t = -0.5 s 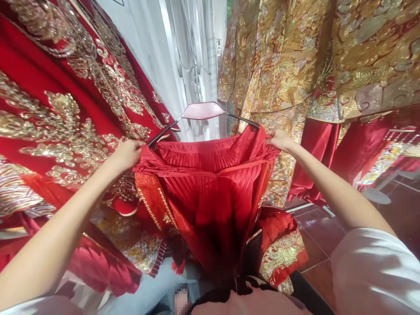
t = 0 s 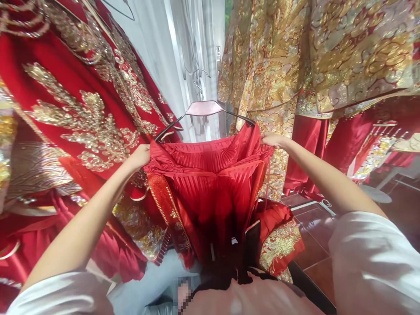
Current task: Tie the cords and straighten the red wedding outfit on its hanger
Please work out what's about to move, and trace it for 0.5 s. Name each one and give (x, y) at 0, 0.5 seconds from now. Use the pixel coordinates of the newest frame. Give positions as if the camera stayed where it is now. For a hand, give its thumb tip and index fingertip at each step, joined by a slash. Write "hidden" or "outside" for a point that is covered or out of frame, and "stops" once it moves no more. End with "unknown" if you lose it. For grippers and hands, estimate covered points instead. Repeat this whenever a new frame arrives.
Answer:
red pleated wedding skirt: (210, 194) (214, 211)
right hand: (259, 147)/(262, 145) (257, 153)/(256, 153)

